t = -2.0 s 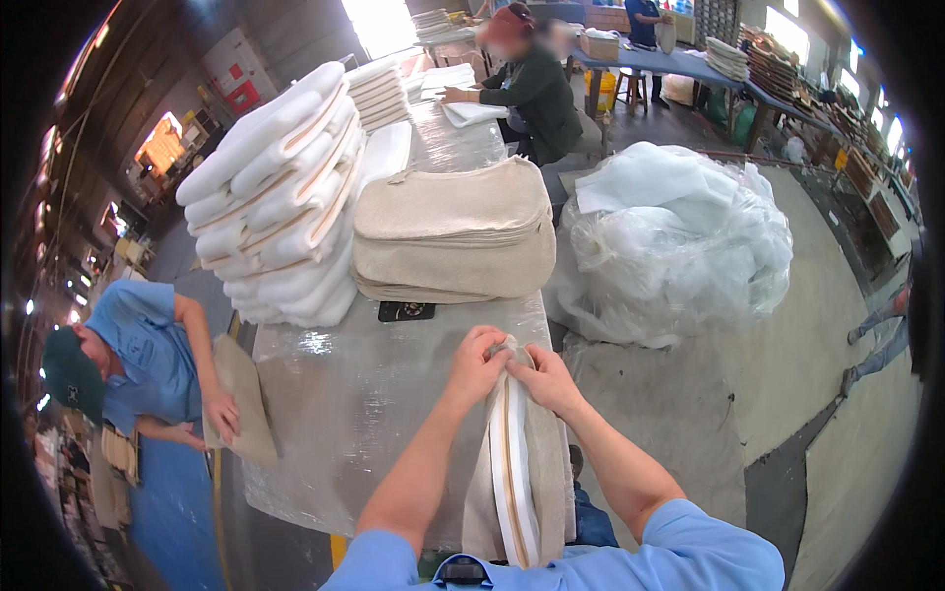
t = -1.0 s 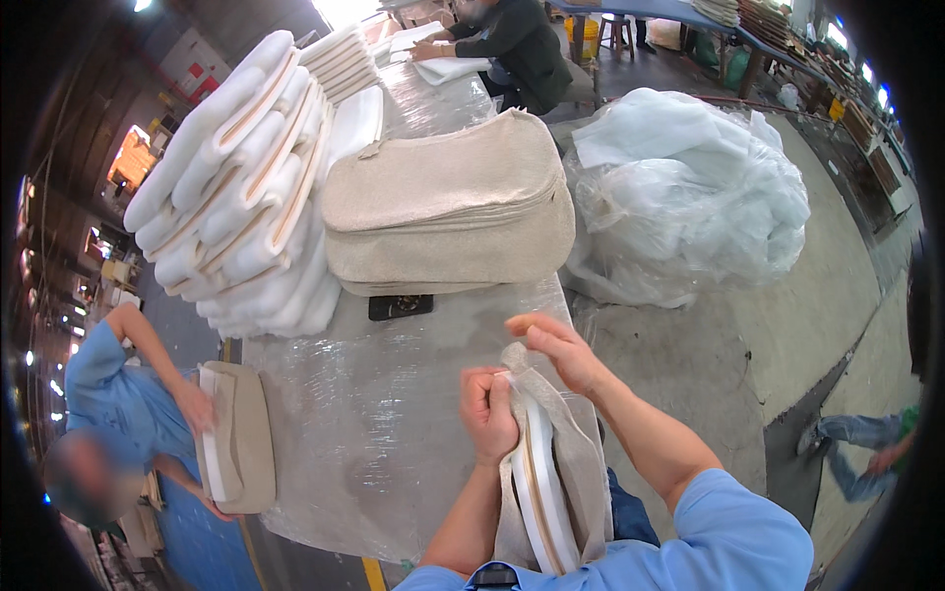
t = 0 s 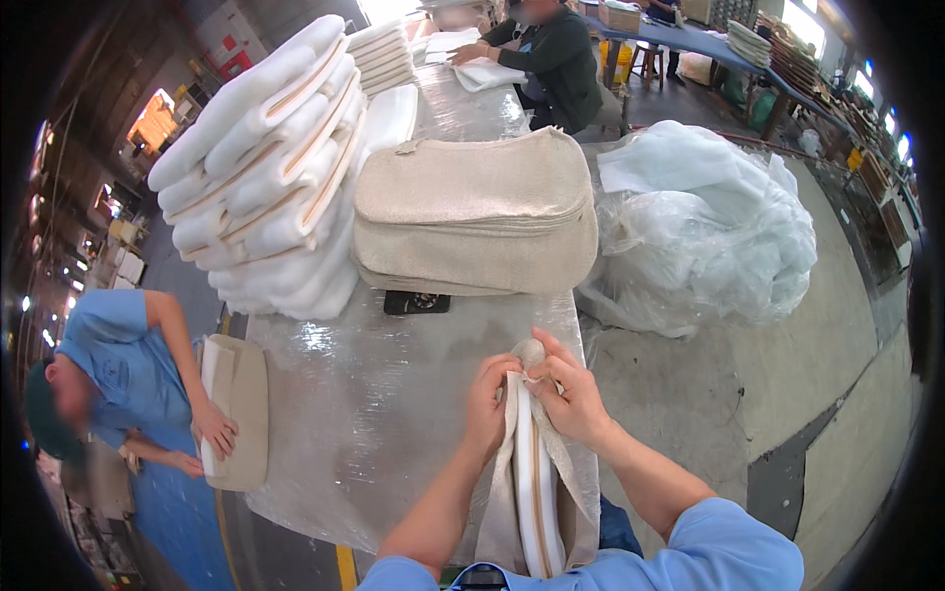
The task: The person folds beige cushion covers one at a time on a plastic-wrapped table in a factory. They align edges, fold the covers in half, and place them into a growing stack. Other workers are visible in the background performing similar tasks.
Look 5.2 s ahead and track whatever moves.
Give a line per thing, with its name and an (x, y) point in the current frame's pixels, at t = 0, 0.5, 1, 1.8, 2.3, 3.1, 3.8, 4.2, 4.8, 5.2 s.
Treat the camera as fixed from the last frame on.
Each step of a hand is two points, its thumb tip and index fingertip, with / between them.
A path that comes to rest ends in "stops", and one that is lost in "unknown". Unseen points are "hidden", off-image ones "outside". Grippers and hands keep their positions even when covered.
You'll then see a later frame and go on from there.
padded panel in beige cushion cover: (536, 473) (518, 472) (513, 473) (482, 465) (483, 465) (469, 484) (465, 500) (510, 477) (530, 471) (544, 465)
left hand: (521, 378)/(520, 369) (516, 380)/(493, 358) (505, 380)/(473, 358) (469, 375)/(463, 374) (458, 383)/(452, 383) (379, 438)/(375, 429) (342, 526)/(340, 517) (434, 565)/(453, 565) (529, 582)/(506, 539) (529, 422)/(528, 410)
right hand: (530, 383)/(527, 372) (503, 330)/(490, 343) (470, 342)/(472, 354) (454, 351)/(457, 358) (461, 336)/(459, 357) (491, 470)/(481, 484) (579, 407)/(545, 419) (573, 340)/(552, 356) (521, 369)/(517, 325) (514, 351)/(511, 332)

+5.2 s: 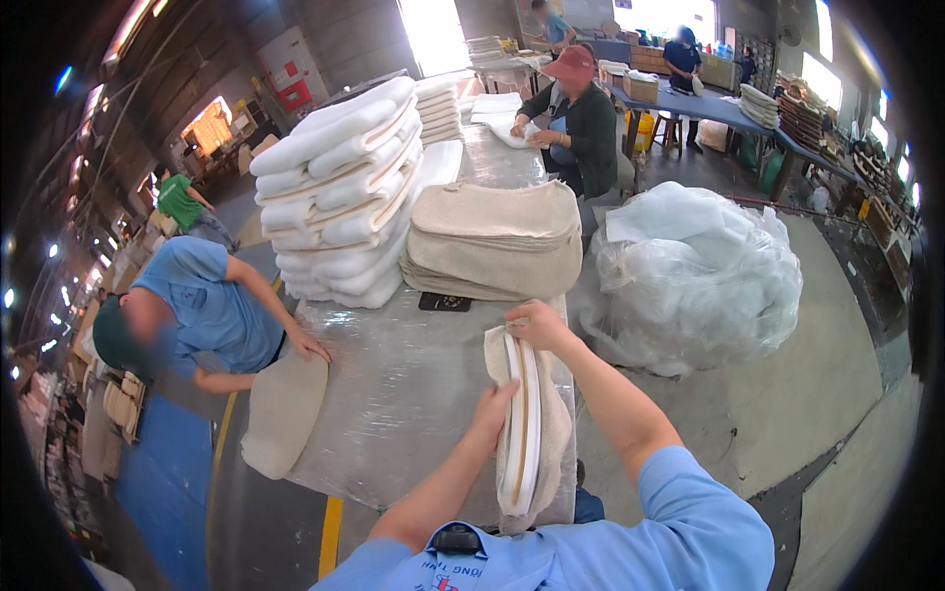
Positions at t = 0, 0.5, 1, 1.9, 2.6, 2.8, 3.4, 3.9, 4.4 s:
padded panel in beige cushion cover: (526, 426) (542, 424) (532, 409) (535, 404) (511, 376) (506, 358) (504, 364) (499, 377) (510, 384)
left hand: (514, 379)/(517, 380) (514, 334)/(517, 336) (515, 329)/(516, 322) (516, 391)/(535, 402) (494, 318)/(511, 335) (494, 296)/(506, 321) (497, 295)/(511, 306) (488, 299)/(507, 308) (470, 283)/(483, 278)
right hand: (509, 328)/(508, 317) (526, 313)/(525, 314) (529, 319)/(526, 319) (537, 331)/(533, 331) (507, 330)/(502, 330) (506, 328)/(501, 329) (501, 340)/(499, 335) (505, 331)/(496, 333) (504, 244)/(481, 250)

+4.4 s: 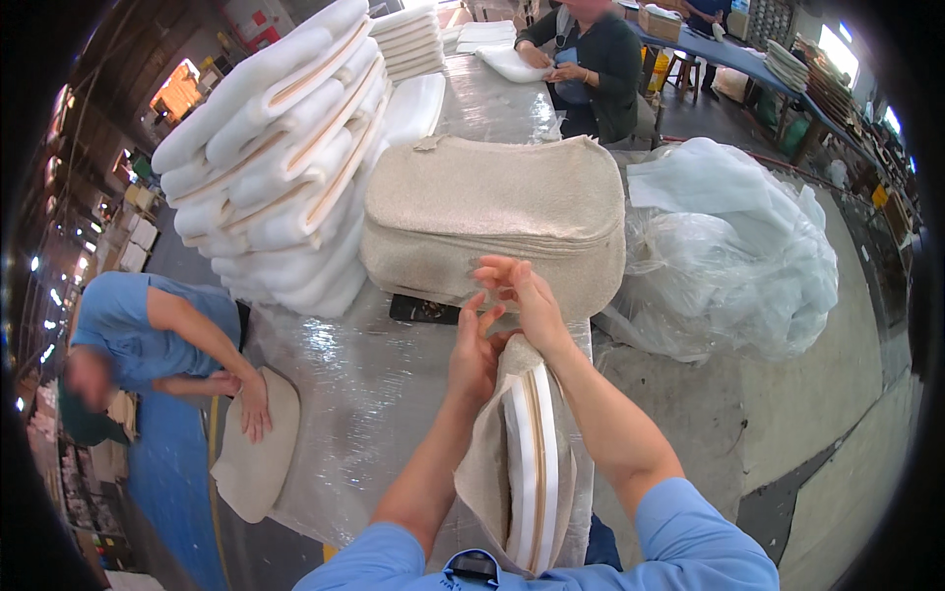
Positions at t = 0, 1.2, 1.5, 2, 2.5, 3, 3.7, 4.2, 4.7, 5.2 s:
padded panel in beige cushion cover: (523, 455) (525, 467) (525, 475) (552, 457) (536, 486) (499, 517) (519, 553) stops
left hand: (466, 308)/(485, 293) (495, 370)/(493, 346) (506, 388)/(503, 364) (476, 428)/(488, 412) (406, 506)/(434, 493) (365, 521)/(400, 522) (438, 553)/(425, 535) (506, 498)/(493, 494) (493, 491)/(486, 497) (416, 559)/(395, 537)
right hand: (519, 258)/(482, 260) (507, 361)/(503, 356) (515, 368)/(512, 372) (548, 326)/(542, 317) (658, 408)/(640, 386) (626, 449)/(598, 457) (585, 512)/(601, 479) (543, 491)/(551, 478) (527, 487)/(538, 485) (599, 510)/(628, 472)

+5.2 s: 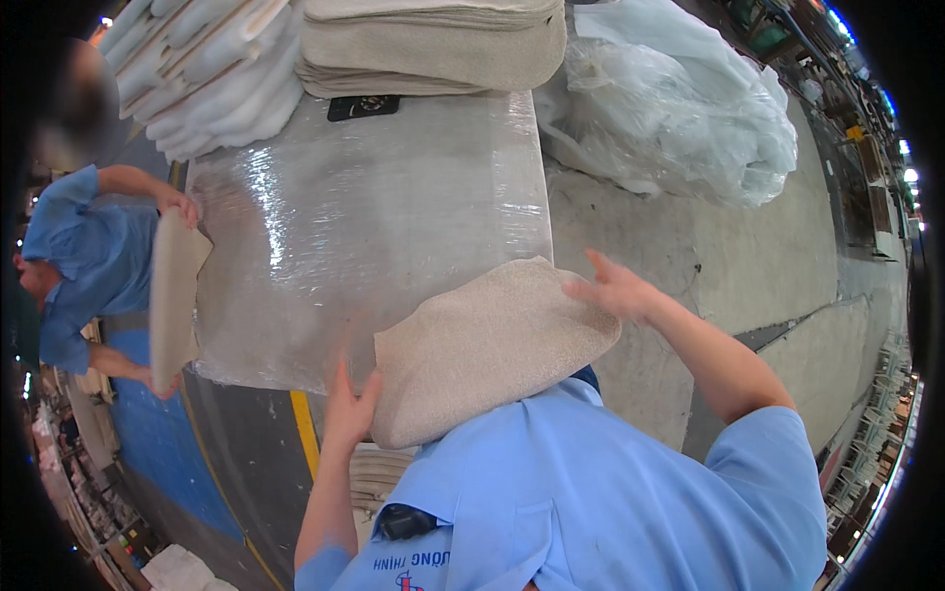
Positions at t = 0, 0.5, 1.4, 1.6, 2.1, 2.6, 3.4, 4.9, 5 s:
padded panel in beige cushion cover: (490, 349) (496, 356) (469, 309) (482, 355) (483, 351) (488, 371) stops
left hand: (378, 376)/(353, 359) (397, 363)/(396, 383) (451, 380)/(445, 296) (497, 410)/(505, 346) (466, 319)/(451, 304) (472, 316)/(463, 318) (459, 320)/(445, 324) (382, 398)/(367, 365) (382, 402)/(367, 378)
right hand: (566, 288)/(591, 257) (531, 279)/(571, 280) (657, 233)/(635, 210) (617, 257)/(598, 252) (515, 300)/(506, 276) (502, 311)/(514, 315) (491, 288)/(494, 267) (582, 305)/(589, 283) (581, 312)/(592, 291)

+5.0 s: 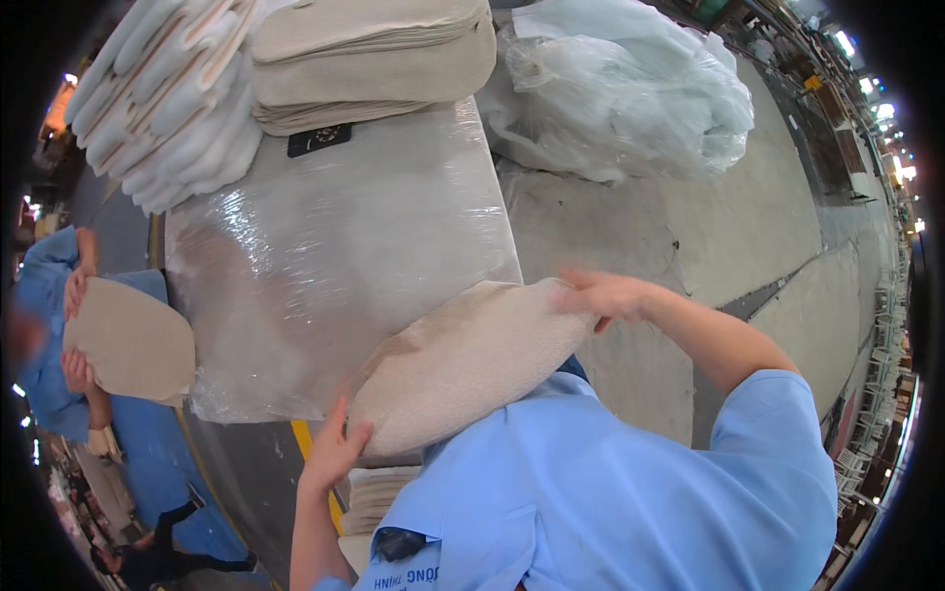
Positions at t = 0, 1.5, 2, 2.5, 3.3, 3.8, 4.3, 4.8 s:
padded panel in beige cushion cover: (467, 362) (432, 292) (435, 298) (427, 300) (412, 296) (412, 301) (407, 296) (424, 287)
left hand: (370, 409)/(356, 389) (438, 330)/(412, 296) (397, 302)/(360, 277) (353, 310)/(324, 324) (301, 387)/(312, 361) (306, 388)/(310, 366) (297, 379)/(300, 344) (327, 382)/(316, 349)
right hand: (548, 292)/(561, 273) (446, 337)/(427, 297) (460, 263)/(463, 212) (482, 232)/(518, 188) (551, 189)/(514, 195) (509, 222)/(519, 201) (553, 204)/(526, 197) (564, 188)/(541, 188)

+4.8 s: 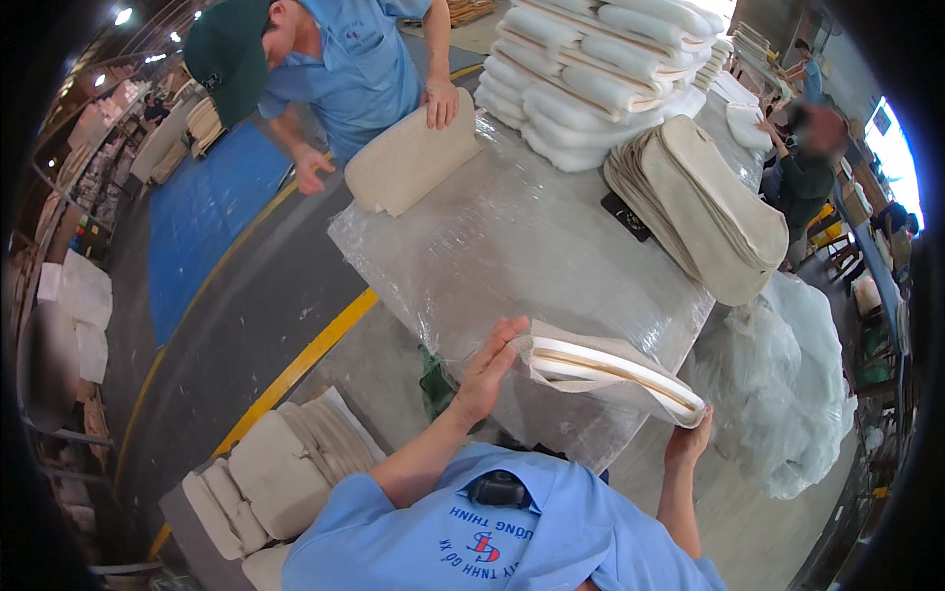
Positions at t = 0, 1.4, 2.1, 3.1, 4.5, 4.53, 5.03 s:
padded panel in beige cushion cover: (608, 372) (545, 366) (549, 354) (550, 344) (569, 339) (567, 333) (560, 325)
left hand: (508, 349)/(522, 324) (511, 271)/(508, 254) (514, 274)/(510, 269) (514, 271)/(512, 254) (530, 245)/(552, 260) (533, 242)/(556, 258) (510, 217)/(530, 215)
right hand: (711, 405)/(699, 393) (509, 265)/(504, 250) (515, 272)/(517, 267) (521, 265)/(514, 254) (564, 272)/(561, 269) (566, 272)/(562, 268) (550, 264)/(547, 259)

